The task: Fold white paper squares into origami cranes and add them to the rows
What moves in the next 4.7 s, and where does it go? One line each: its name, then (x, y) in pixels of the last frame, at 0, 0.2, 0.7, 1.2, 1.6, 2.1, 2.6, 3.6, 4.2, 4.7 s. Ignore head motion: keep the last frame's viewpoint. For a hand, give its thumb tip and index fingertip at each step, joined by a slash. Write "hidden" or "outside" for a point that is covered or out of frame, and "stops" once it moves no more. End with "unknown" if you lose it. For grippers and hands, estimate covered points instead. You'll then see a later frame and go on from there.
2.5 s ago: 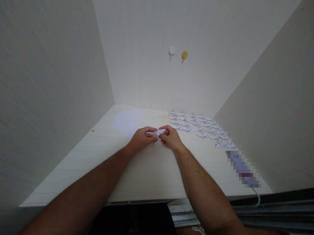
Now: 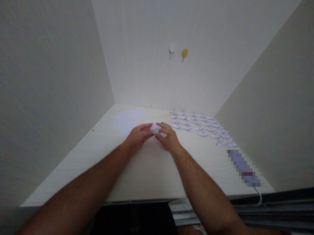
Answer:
folded white paper: (155, 129) (155, 128) (154, 127) (155, 129) (155, 130) (155, 130) (154, 131) (154, 129) (155, 134) (155, 135)
left hand: (154, 130)/(153, 125) (154, 130)/(151, 125) (155, 131)/(152, 124) (156, 131)/(153, 125) (155, 132)/(153, 126) (156, 132)/(153, 126) (157, 132)/(153, 127) (156, 131)/(152, 134) (157, 135)/(154, 136) (158, 137)/(154, 139)
right hand: (155, 134)/(156, 134) (155, 132)/(156, 134) (159, 130)/(159, 130) (159, 128)/(160, 130) (159, 129)/(160, 126) (158, 130)/(159, 129) (159, 130)/(160, 132) (156, 132)/(158, 133) stops

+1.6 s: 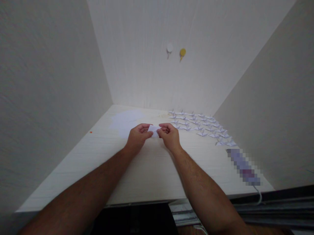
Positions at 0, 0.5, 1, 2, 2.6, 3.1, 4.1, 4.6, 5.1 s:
left hand: (154, 132)/(152, 126) (155, 132)/(152, 126) (156, 133)/(152, 127) (155, 132)/(151, 135) (156, 135)/(153, 137) (157, 137)/(153, 140) (154, 134)/(152, 136) (154, 137)/(153, 137) (155, 138)/(154, 139)
right hand: (158, 130)/(159, 126) (157, 130)/(158, 129) (158, 131)/(159, 132) (155, 133)/(157, 133) stops

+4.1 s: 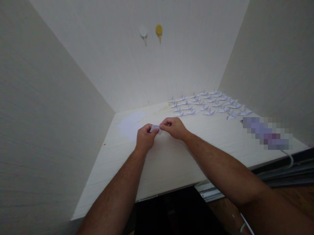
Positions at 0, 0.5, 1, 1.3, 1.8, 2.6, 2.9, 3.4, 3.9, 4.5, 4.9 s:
left hand: (158, 129)/(157, 131) (159, 131)/(159, 132) (160, 132)/(160, 133) (162, 134)/(161, 135) (156, 127)/(155, 129) (157, 127)/(154, 125) (160, 129)/(157, 127) (156, 128)/(155, 131) stops

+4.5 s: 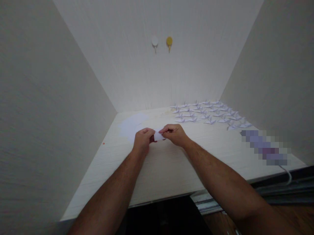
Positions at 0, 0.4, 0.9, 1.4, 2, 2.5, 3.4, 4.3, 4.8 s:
right hand: (162, 135)/(160, 133) (164, 135)/(160, 133) (162, 130)/(163, 131) (162, 131)/(163, 132) (160, 134)/(162, 133) (161, 133)/(163, 134) (162, 133)/(165, 135) (163, 134)/(167, 136) (163, 132)/(165, 134)

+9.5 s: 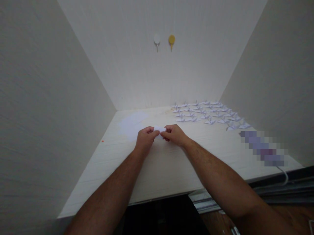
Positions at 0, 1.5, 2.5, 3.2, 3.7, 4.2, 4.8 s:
right hand: (161, 134)/(163, 137) (161, 131)/(167, 134) (160, 135)/(169, 137) (161, 134)/(167, 137) (161, 131)/(165, 134) (160, 131)/(164, 134) (162, 127)/(164, 129)

